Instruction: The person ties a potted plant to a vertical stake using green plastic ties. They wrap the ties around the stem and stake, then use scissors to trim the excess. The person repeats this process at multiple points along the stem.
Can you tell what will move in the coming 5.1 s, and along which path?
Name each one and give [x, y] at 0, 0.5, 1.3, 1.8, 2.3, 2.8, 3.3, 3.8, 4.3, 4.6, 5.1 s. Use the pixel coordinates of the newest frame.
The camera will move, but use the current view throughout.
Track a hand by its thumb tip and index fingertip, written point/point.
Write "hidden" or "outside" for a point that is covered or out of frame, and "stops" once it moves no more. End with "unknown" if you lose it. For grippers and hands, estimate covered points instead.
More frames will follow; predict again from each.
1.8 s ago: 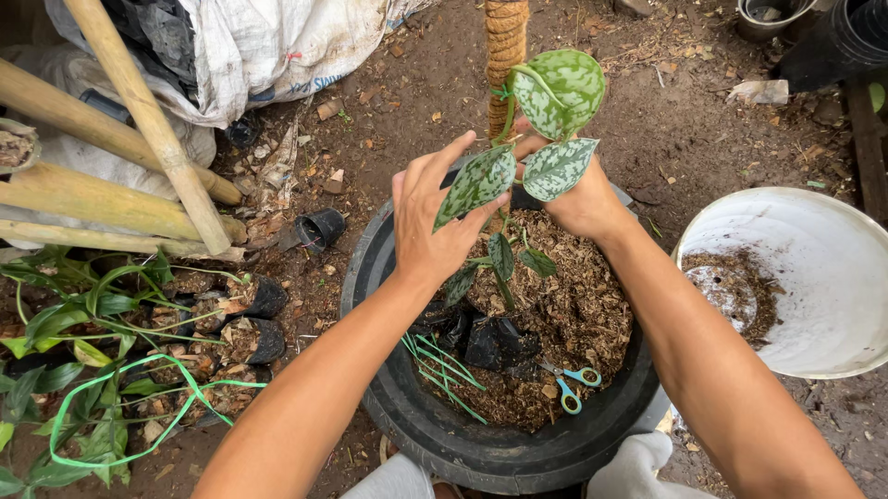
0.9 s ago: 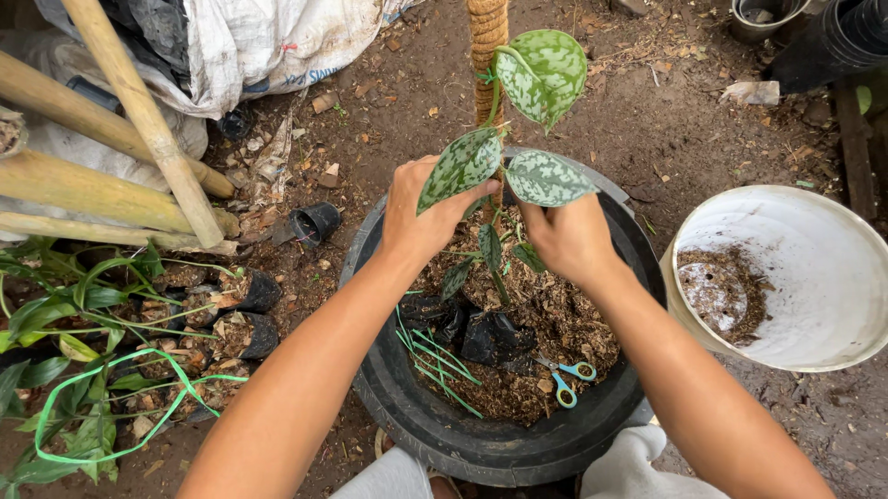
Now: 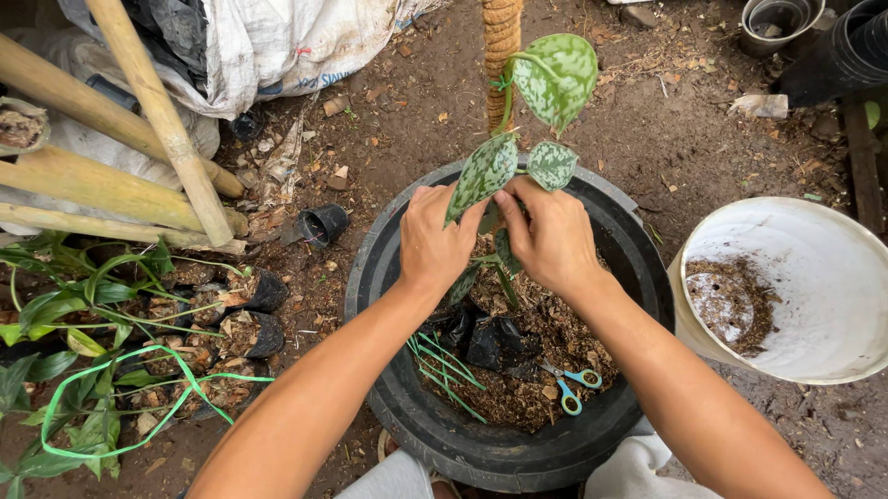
coir-wrapped stake: [501, 69] [483, 89] [468, 105] [490, 73] [454, 42] [458, 32] [479, 52] [521, 83] [506, 89] [514, 78] [505, 73]
plant with silver-spotted leaves: [511, 150] [508, 180] [509, 198] [517, 202] [497, 189] [498, 187] [510, 201] [528, 198] [519, 196] [523, 185] [517, 174]
left hand: [482, 196]/[479, 191] [473, 222]/[474, 200] [461, 243]/[464, 229] [460, 239]/[472, 216] [456, 232]/[466, 203] [463, 243]/[458, 208] [464, 246]/[460, 218] [484, 253]/[473, 209] [489, 249]/[470, 227] [487, 227]/[480, 210] [491, 223]/[471, 207]
right hand: [499, 197]/[504, 199] [497, 216]/[501, 215] [489, 229]/[490, 236] [488, 238]/[483, 218] [490, 235]/[486, 222] [487, 234]/[487, 227] [488, 241]/[497, 223] [500, 234]/[506, 226] [501, 234]/[497, 223] [501, 230]/[503, 217] [499, 223]/[503, 213]

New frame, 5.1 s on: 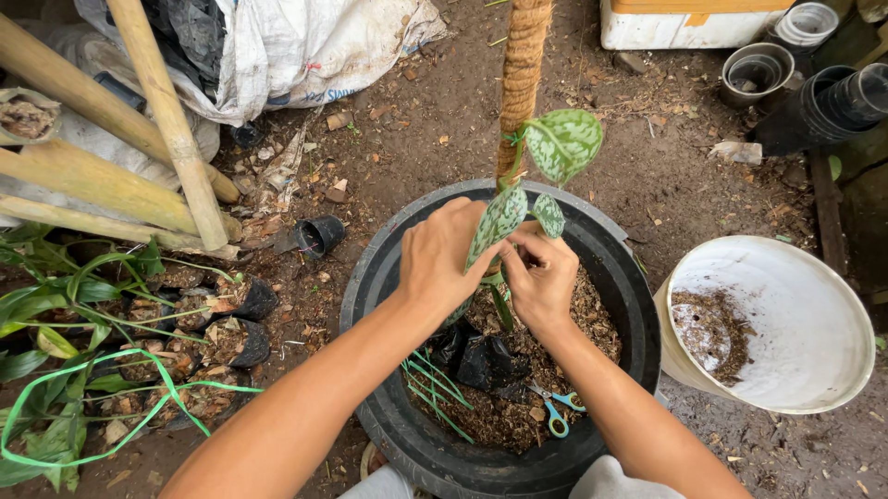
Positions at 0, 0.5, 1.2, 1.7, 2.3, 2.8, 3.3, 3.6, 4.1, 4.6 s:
coir-wrapped stake: [519, 104] [526, 103] [517, 97] [501, 97] [498, 96] [506, 95] [483, 101] stops
plant with silver-spotted leaves: [524, 198] [526, 195] [521, 188] [509, 186] [508, 188] [512, 185] [501, 198] stops
left hand: [499, 243]/[480, 226] [497, 231]/[489, 215] [496, 233]/[493, 230] [495, 223]/[493, 223] [479, 239]/[464, 230] [486, 233]/[477, 210] [461, 229]/[457, 222] [466, 236]/[459, 223] [463, 242]/[464, 217] [492, 246]/[465, 219]
right hand: [502, 243]/[507, 234] [501, 240]/[510, 233] [499, 237]/[504, 230] [499, 231]/[495, 231] [495, 236]/[496, 235] [494, 233]/[492, 233] [484, 247]/[487, 248] [486, 248]/[493, 248] [488, 247]/[491, 244] [488, 244]/[489, 241]

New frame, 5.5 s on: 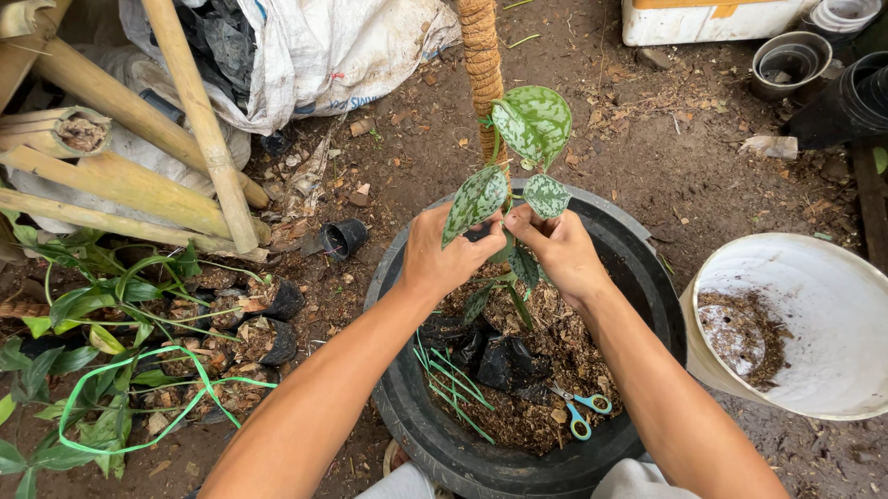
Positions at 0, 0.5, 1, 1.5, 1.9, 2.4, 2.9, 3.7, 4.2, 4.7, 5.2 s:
coir-wrapped stake: [488, 97] [498, 93] [499, 95] [491, 98] [494, 106] [500, 105] [509, 104] [514, 110] [498, 109] [486, 114] [485, 123]
plant with silver-spotted leaves: [506, 180] [515, 177] [515, 181] [511, 187] [515, 199] [520, 199] [526, 199] [530, 199] [517, 201] [511, 201] [507, 200]
left hand: [498, 229]/[493, 214] [502, 229]/[495, 218] [491, 226]/[483, 202] [473, 237]/[474, 203] [500, 242]/[483, 232] [501, 239]/[484, 229] [498, 245]/[491, 233] [512, 233]/[501, 220] [505, 235]/[499, 225] [496, 248]/[494, 226] [487, 239]/[477, 216]
right hand: [510, 220]/[506, 224] [516, 218]/[511, 224] [514, 222]/[512, 228] [523, 216]/[527, 214] [529, 230]/[526, 238] [515, 237]/[517, 222] [517, 237]/[523, 223] [520, 238]/[527, 224] [515, 237]/[512, 232] [513, 237]/[506, 231] [501, 240]/[502, 234]

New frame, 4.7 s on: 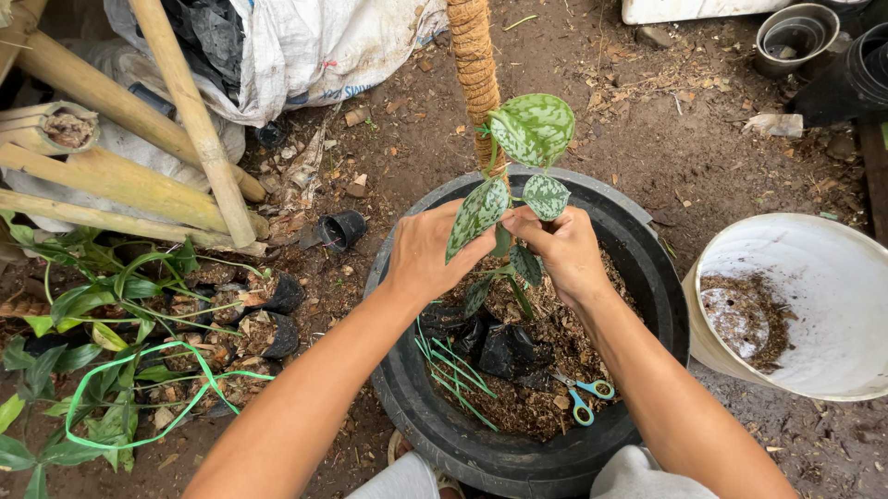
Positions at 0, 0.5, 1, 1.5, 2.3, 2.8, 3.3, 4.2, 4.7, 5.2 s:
coir-wrapped stake: [481, 97] [481, 106] [492, 137] [490, 132] [499, 127] [511, 131] [490, 126] [493, 121] [484, 139] [482, 140]
plant with silver-spotted leaves: [509, 187] [505, 186] [510, 179] [509, 178] [516, 173] [527, 186] [509, 183] [510, 169] [499, 181] [496, 180]
left hand: [495, 236]/[492, 213] [486, 226]/[474, 204] [492, 229]/[470, 220] [484, 233]/[463, 209] [498, 224]/[487, 199] [506, 241]/[490, 216] [494, 229]/[480, 206] [495, 221]/[488, 210] [488, 224]/[484, 215] [485, 229]/[482, 217]
right hand: [512, 224]/[505, 218] [500, 227]/[501, 221] [502, 229]/[504, 223] [519, 208]/[530, 210] [526, 207]/[526, 197] [528, 207]/[531, 200] [545, 201]/[540, 188] [534, 231]/[530, 217] [513, 242]/[516, 231] [505, 246]/[510, 240]

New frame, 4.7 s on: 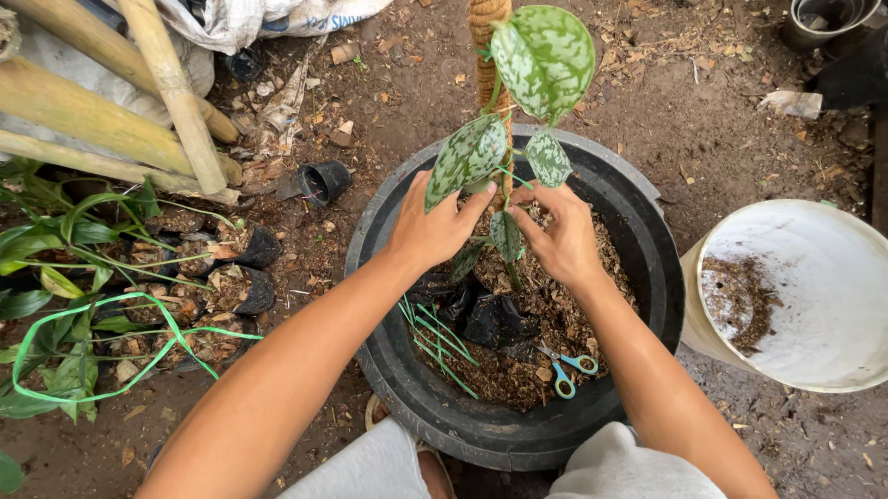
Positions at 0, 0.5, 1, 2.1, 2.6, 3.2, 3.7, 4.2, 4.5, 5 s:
coir-wrapped stake: [493, 90] [490, 92] [490, 92] [499, 79] [528, 71] [529, 169] [524, 106] [497, 92] [476, 114] [473, 112]
plant with silver-spotted leaves: [505, 141] [502, 140] [501, 136] [506, 139] [532, 141] [526, 183] [530, 160] [500, 144] [479, 154] [479, 150]
green plastic tie: hidden hidden hidden hidden hidden [456, 341] [447, 330] [582, 197] hidden hidden
left hand: [490, 189]/[484, 179] [485, 195]/[482, 181] [482, 195]/[480, 182] [475, 232]/[485, 183] [489, 203]/[499, 183] [527, 194]/[519, 172] [509, 199]/[503, 183] [491, 204]/[487, 185] [478, 209]/[478, 184] [477, 209]/[477, 180]
right hand: [513, 211]/[518, 199] [504, 215]/[510, 209] [502, 207]/[505, 174] [502, 206]/[501, 179] [512, 208]/[506, 191] [463, 339]/[463, 327] [454, 337]/[458, 334] [588, 234]/[587, 238] [543, 196]/[545, 190] [521, 202]/[519, 188]

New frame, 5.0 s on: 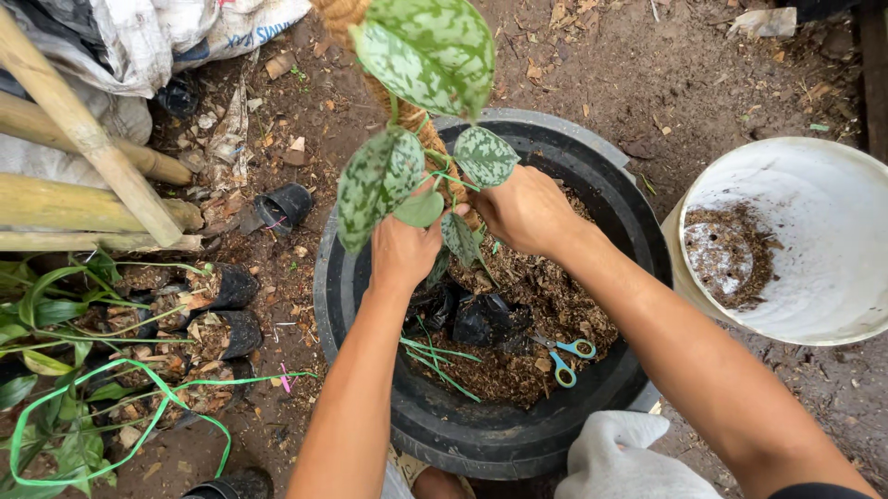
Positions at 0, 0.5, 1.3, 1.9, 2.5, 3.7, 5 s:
coir-wrapped stake: [407, 114] [397, 115] [280, 59] [286, 78] [253, 90] [213, 146] [198, 102]
plant with silver-spotted leaves: [423, 152] [406, 153] [385, 166] [385, 180] [369, 186] [358, 227] [340, 189]
left hand: [437, 213]/[431, 182] [431, 208]/[421, 211] [437, 237]/[432, 215] [444, 248]/[448, 223] [452, 239]/[450, 214] [443, 261]/[433, 251] [437, 220]/[426, 226]
right hand: [476, 201]/[471, 186] [467, 210]/[472, 206] [453, 233]/[460, 227] [460, 243]/[465, 234] [472, 221]/[473, 226] [453, 261]/[446, 246] [450, 234]/[442, 247]

